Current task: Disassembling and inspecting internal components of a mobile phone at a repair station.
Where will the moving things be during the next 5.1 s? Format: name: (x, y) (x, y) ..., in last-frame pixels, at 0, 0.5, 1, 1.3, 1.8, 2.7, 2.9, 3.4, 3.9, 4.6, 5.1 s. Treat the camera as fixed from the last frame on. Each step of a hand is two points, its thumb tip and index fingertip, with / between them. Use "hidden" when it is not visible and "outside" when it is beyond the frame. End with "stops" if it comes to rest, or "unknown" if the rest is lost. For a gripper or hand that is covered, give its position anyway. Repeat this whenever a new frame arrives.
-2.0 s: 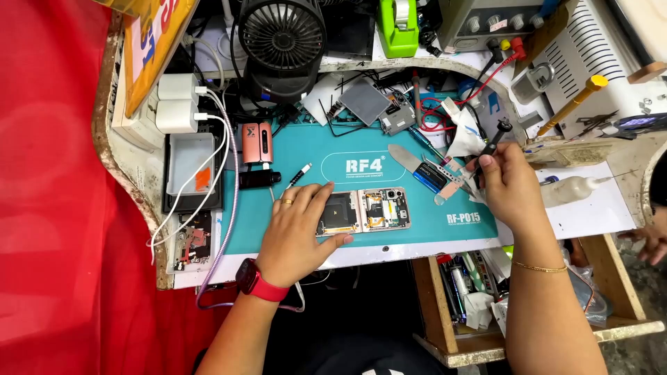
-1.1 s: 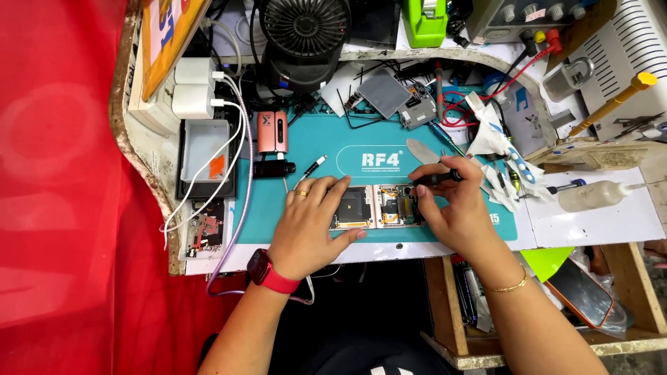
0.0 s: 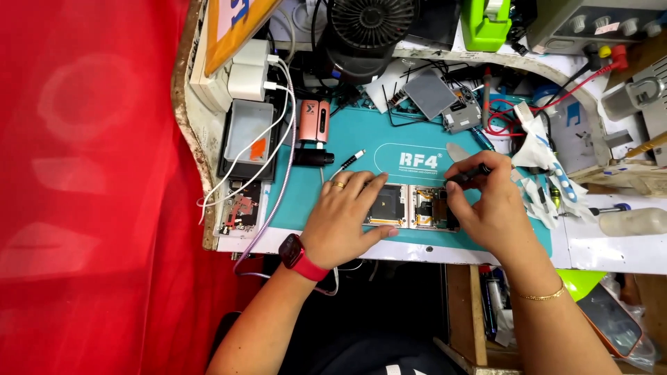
black precision screwdriver: (467, 175) (460, 181) (457, 178) (460, 175) (462, 176) (466, 184) (466, 179) (465, 181) (480, 179) (473, 210) (470, 211)
short white charging cable: (333, 175) (333, 175) (333, 175) (333, 175) (333, 175) (297, 174) (307, 174) (300, 180) stops
left hand: (391, 230)/(387, 175) (390, 229)/(386, 176) (390, 229)/(388, 176) (391, 224)/(390, 175) (412, 166)/(411, 165) (284, 210)/(287, 201) (331, 214)/(330, 201) (428, 191)/(425, 188) (435, 199)/(435, 185) (414, 191)/(414, 189) (415, 190)/(412, 190)
right hand: (453, 187)/(471, 166) (443, 183)/(461, 174) (442, 184)/(462, 169) (446, 184)/(464, 168) (449, 185)/(466, 167) (449, 190)/(471, 174) (461, 190)/(470, 166) (454, 190)/(463, 170) (466, 185)/(485, 167) (453, 219)/(475, 194) (449, 217)/(471, 198)

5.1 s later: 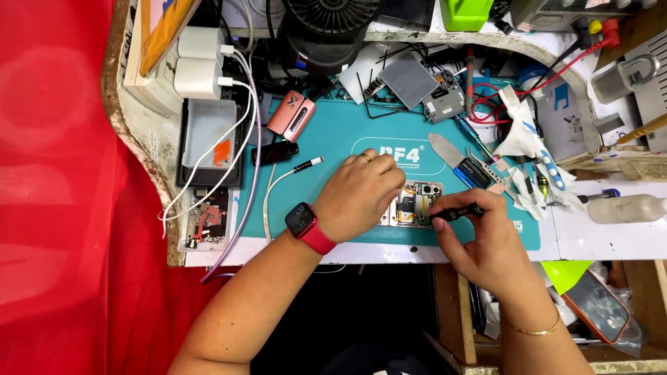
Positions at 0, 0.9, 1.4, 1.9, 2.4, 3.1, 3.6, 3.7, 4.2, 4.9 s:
black precision screwdriver: (455, 213) (449, 220) (451, 220) (451, 218) (452, 221) (492, 207) (501, 198) (503, 196) (445, 206) (420, 206)
left hand: (397, 190)/(394, 189) (403, 186)/(392, 188) (400, 199)/(394, 198) (409, 215)/(404, 214) (410, 218)/(406, 218) (411, 214)/(414, 218) (183, 151)/(195, 145) (183, 153)/(195, 132) (378, 244)/(381, 194) (372, 235)/(371, 185)
right hand: (433, 220)/(455, 199) (430, 224)/(452, 210) (435, 227)/(456, 213) (438, 228)/(457, 212) (437, 230)/(459, 213) (472, 215)/(518, 202) (480, 201)/(525, 193) (483, 200)/(528, 191) (442, 213)/(428, 211) (432, 210)/(414, 209)

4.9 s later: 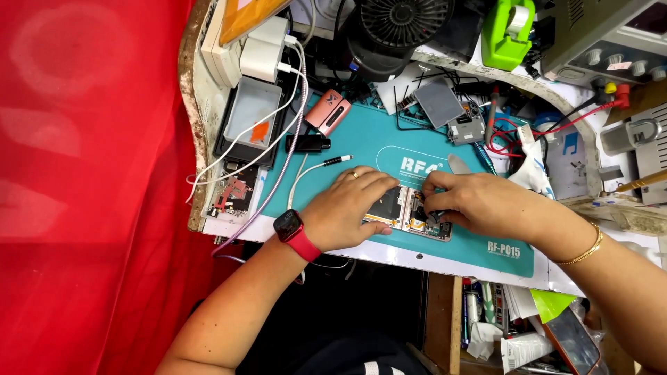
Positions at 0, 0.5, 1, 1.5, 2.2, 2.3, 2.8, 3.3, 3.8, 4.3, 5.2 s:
opened foldable phone: (404, 209) (404, 209) (404, 209) (404, 209) (404, 209) (404, 209) (404, 213) (420, 174) (419, 174) (423, 220) (417, 220)
black precision screwdriver: (436, 214) (429, 211) (428, 218) (430, 217) (429, 211) (426, 210) (476, 139) (428, 258) (446, 229) (573, 230) (457, 214)
left hand: (389, 231)/(396, 185) (388, 231)/(396, 185) (388, 233)/(397, 186) (393, 241)/(401, 185) (405, 237)/(422, 180) (404, 239)/(419, 179) (408, 238)/(425, 193) (408, 148)/(448, 166) (412, 153)/(440, 161) (423, 244)/(460, 200) (398, 206)/(403, 195)
right hand: (446, 219)/(429, 216) (439, 218)/(424, 216) (440, 224)/(423, 222) (442, 224)/(427, 221) (440, 217)/(428, 213) (436, 217)/(424, 211) (469, 140)/(457, 131) (448, 253)/(434, 251) (458, 233)/(448, 229) (630, 230)/(575, 208) (441, 217)/(464, 203)

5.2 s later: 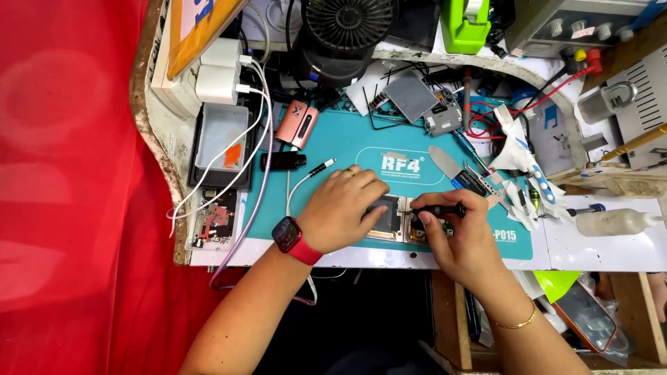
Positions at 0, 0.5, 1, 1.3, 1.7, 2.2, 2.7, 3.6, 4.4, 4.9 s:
black precision screwdriver: (438, 209) (414, 207) (422, 201) (421, 202) (428, 200) (428, 199) (433, 193) (420, 184) stops
left hand: (380, 209)/(384, 196) (375, 202)/(383, 192) (379, 199)/(387, 193) (384, 209)/(389, 206) (387, 210)/(390, 208) (387, 214)/(387, 208) (381, 188)/(369, 192) (373, 180)/(367, 182) (382, 204)/(381, 205) (382, 206)/(380, 205)
right hand: (423, 214)/(443, 197) (404, 216)/(405, 205) (417, 209)/(422, 195) (418, 211)/(423, 195) (423, 212)/(434, 192) (419, 210)/(432, 193) (420, 201)/(438, 181) (409, 191)/(419, 180) (413, 198)/(417, 180) (414, 200)/(422, 180)

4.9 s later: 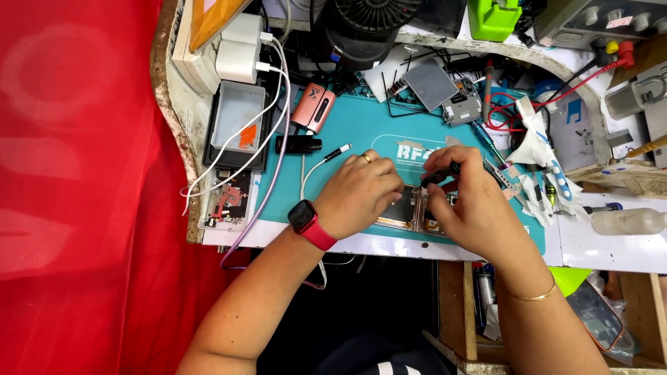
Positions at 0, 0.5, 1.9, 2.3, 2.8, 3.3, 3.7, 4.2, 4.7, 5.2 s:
opened foldable phone: (418, 209) (418, 209) (418, 209) (418, 209) (418, 209) (397, 211) (417, 217) (417, 217) (419, 216) (444, 160)
black precision screwdriver: (440, 175) (456, 175) (460, 194) (416, 194) (400, 197) (418, 206) (492, 208) (521, 196) (512, 191) (504, 196)
left hand: (397, 194)/(395, 193) (408, 191)/(402, 191) (375, 236)/(374, 190) (378, 232)/(381, 169) (379, 233)/(378, 168) (401, 212)/(388, 218) (227, 110)/(225, 122) (310, 174)/(320, 175) (409, 240)/(412, 192) (443, 183)/(420, 159)
right hand: (432, 188)/(442, 168) (438, 187)/(469, 164) (453, 199)/(448, 199) (421, 197)/(411, 194) (416, 199)/(400, 200) (399, 218)/(413, 222) (466, 211)/(462, 203) (502, 201)/(499, 209) (511, 198)/(513, 176) (460, 208)/(455, 177)

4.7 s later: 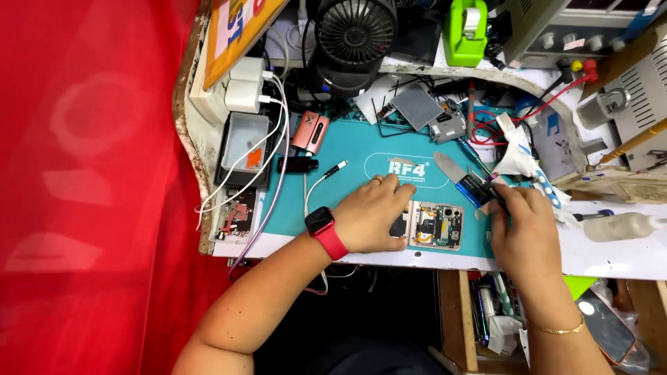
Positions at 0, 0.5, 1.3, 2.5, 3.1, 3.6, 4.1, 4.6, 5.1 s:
opened foldable phone: (411, 224) (424, 169) (402, 158) (397, 217) stops
black precision screwdriver: (497, 198) (490, 203) (478, 212) (442, 234) (478, 203) (475, 202) (476, 201) (457, 193) (465, 193)
left hand: (403, 247)/(404, 202) (424, 189)/(404, 170) (373, 128)/(428, 142) (375, 240)/(384, 188) (395, 242)/(396, 196) (404, 242)/(411, 208) (405, 241)/(411, 208) (404, 241)/(409, 209) (411, 234)/(410, 210)
right hand: (497, 205)/(497, 184) (445, 214)/(439, 186) (482, 230)/(486, 206) (426, 245)/(450, 235) (471, 202)/(487, 189) (470, 200)/(483, 190) (469, 197)/(482, 191) (450, 200)/(455, 187) (455, 204)/(466, 186)

